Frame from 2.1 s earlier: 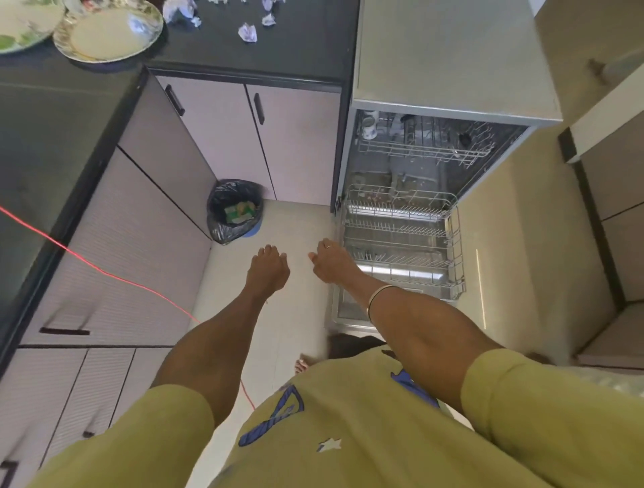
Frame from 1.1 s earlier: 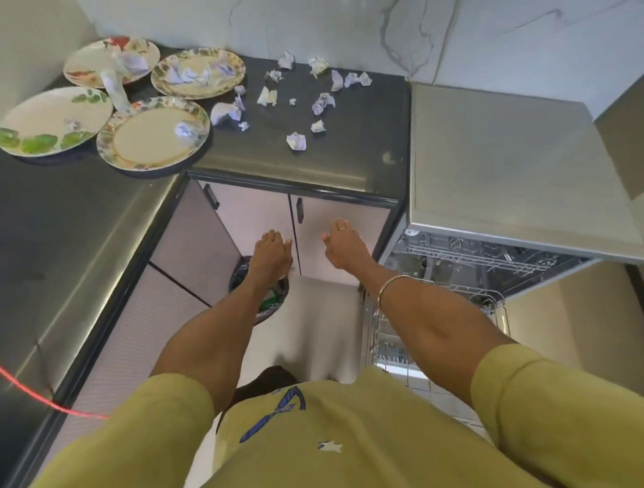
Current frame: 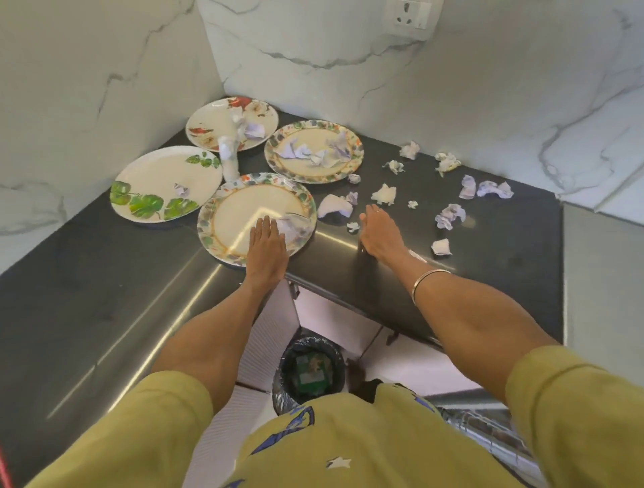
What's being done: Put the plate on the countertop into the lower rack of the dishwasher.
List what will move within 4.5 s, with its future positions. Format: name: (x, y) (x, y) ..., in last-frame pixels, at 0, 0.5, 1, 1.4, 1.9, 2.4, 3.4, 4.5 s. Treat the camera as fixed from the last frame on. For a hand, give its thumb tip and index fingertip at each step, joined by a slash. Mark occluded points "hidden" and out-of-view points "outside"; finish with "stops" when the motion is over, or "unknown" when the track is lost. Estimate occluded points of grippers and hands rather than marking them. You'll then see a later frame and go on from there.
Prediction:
plate with multicolored patterned rim: (255, 216) (255, 216) (259, 219) (258, 219) (260, 208) (255, 185) (276, 127) (416, 320)
plate with multicolored patterned rim: (314, 151) (314, 151) (316, 150) (316, 148) (331, 137) (356, 121) (421, 137) outside
left hand: (277, 236)/(269, 220) (217, 246)/(200, 240) (216, 245)/(195, 241) (211, 243)/(194, 243) (212, 208)/(194, 219) (208, 164)/(194, 169) (241, 102)/(239, 86) (388, 332)/(376, 299)
right hand: (366, 216)/(369, 212) (357, 174)/(355, 172) (343, 167)/(362, 160) (344, 161)/(350, 160) (353, 139)/(359, 135) (377, 103)/(389, 94) (456, 108)/(461, 92) outside

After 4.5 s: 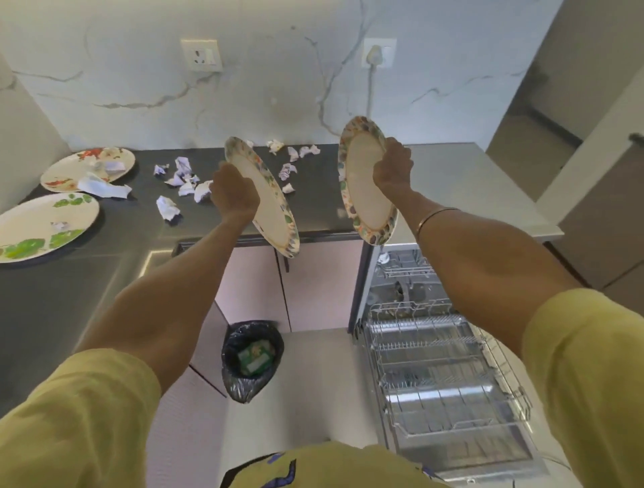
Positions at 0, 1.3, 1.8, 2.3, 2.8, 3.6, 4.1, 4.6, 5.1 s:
plate with multicolored patterned rim: (265, 198) (485, 405) (554, 412) (552, 384) (554, 352) (524, 343) (516, 357) (516, 360) (539, 374)
plate with multicolored patterned rim: (366, 181) outside outside (636, 396) (589, 365) (532, 352) (528, 357) (526, 360) (539, 353)
left hand: (233, 180)/(223, 172) (461, 373)/(451, 359) (529, 383)/(516, 363) (529, 363)/(516, 347) (538, 356)/(529, 333) (524, 362)/(509, 341) (527, 381)/(501, 369) (540, 390)/(505, 368) (529, 382)/(509, 367)
right hand: (385, 156)/(388, 145) outside outside outside/(642, 367) (599, 363)/(592, 348) (534, 360)/(539, 354) (519, 360)/(526, 361) (536, 376)/(533, 376) (555, 376)/(559, 361)

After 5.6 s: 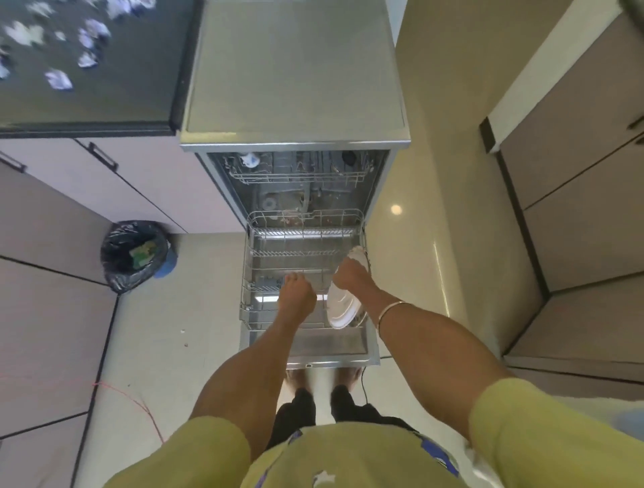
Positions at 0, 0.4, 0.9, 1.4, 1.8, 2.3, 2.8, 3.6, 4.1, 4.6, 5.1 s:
left hand: (304, 286)/(301, 282) (260, 291)/(258, 284) (107, 320)/(110, 310) (4, 285)/outside outside outside outside outside outside outside outside
right hand: (339, 276)/(344, 269) (288, 276)/(295, 270) (154, 291)/(165, 275) (75, 261)/(89, 244) (1, 172)/(11, 164) outside outside outside outside outside outside

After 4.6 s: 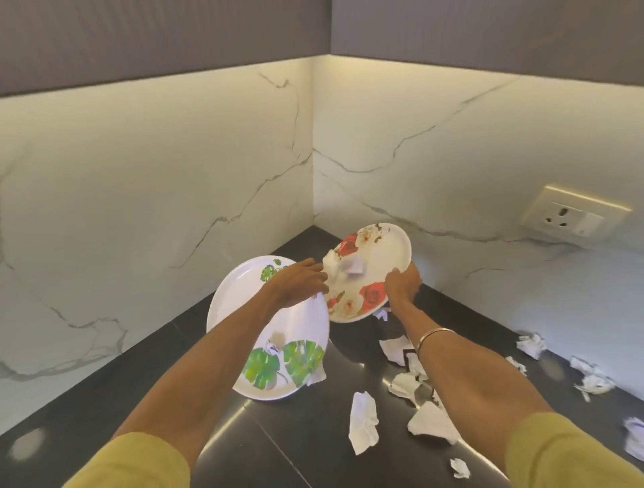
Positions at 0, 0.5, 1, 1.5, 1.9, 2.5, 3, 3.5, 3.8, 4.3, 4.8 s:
white plate with green leaves: (269, 328) (318, 308) (334, 319) (424, 452) outside hidden hidden hidden hidden hidden hidden
white plate with red flowers: (364, 273) (411, 286) (484, 335) outside outside hidden hidden hidden hidden hidden hidden
left hand: (315, 297)/(324, 292) (316, 263)/(332, 256) (306, 276)/(322, 266) (419, 376)/(468, 383) outside unknown
right hand: (397, 269)/(399, 264) (446, 275)/(447, 265) (531, 337)/(540, 302) outside unknown

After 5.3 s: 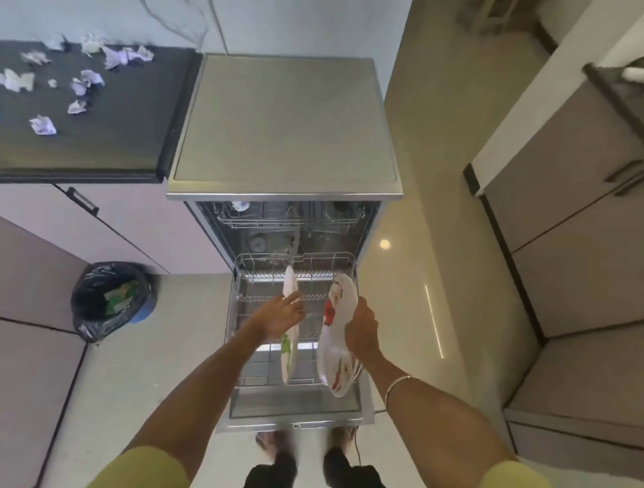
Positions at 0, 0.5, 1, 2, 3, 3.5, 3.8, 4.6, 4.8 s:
white plate with green leaves: (290, 324) (301, 318) (302, 322) (303, 314) (295, 329) stops
white plate with red flowers: (339, 333) (330, 336) (323, 333) (321, 316) (309, 237) stops
lower dishwasher wire rack: (297, 322) (297, 322) (297, 322) (297, 322) (297, 322) (297, 322) (294, 315) (293, 286) (294, 279)
left hand: (270, 334)/(287, 323) (280, 328)/(293, 317) (288, 341)/(296, 334) (307, 356)/(316, 343) (293, 382)/(302, 373) (273, 395)/(277, 374) (288, 391)/(281, 372) (285, 338)/(280, 330) (285, 328)/(280, 319)
right hand: (354, 307)/(349, 303) (331, 318)/(341, 308) (322, 316)/(334, 309) (311, 331)/(328, 319) (315, 371)/(320, 360) (304, 389)/(303, 374) (292, 389)/(294, 376) (293, 339)/(299, 328) (293, 330)/(299, 318)

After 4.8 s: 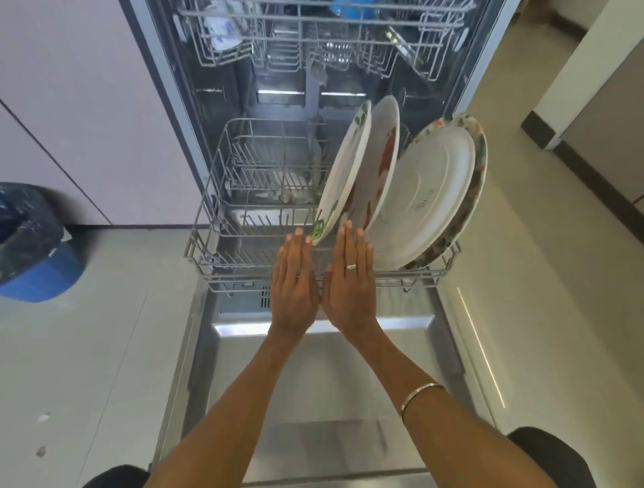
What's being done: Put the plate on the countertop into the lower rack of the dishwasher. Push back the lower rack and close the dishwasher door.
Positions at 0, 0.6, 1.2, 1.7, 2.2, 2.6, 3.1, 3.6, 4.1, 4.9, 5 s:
lower dishwasher wire rack: (320, 206) (319, 175) (316, 158) (316, 146) (316, 133) (317, 136) (316, 141) (321, 155) stops
left hand: (313, 263)/(302, 238) (315, 221)/(302, 189) (315, 196)/(301, 163) (313, 193)/(301, 149) (305, 175)/(303, 130) (306, 177)/(303, 131) (309, 178)/(304, 131) (311, 191)/(300, 169) (300, 249)/(290, 231) (322, 344)/(313, 320) (326, 369)/(315, 343)
right hand: (332, 261)/(346, 231) (328, 215)/(339, 185) (324, 194)/(333, 157) (321, 186)/(329, 142) (326, 166)/(326, 122) (329, 167)/(327, 123) (335, 181)/(329, 138) (335, 194)/(344, 169) (348, 246)/(361, 226) (361, 339)/(370, 318) (368, 358)/(377, 333)

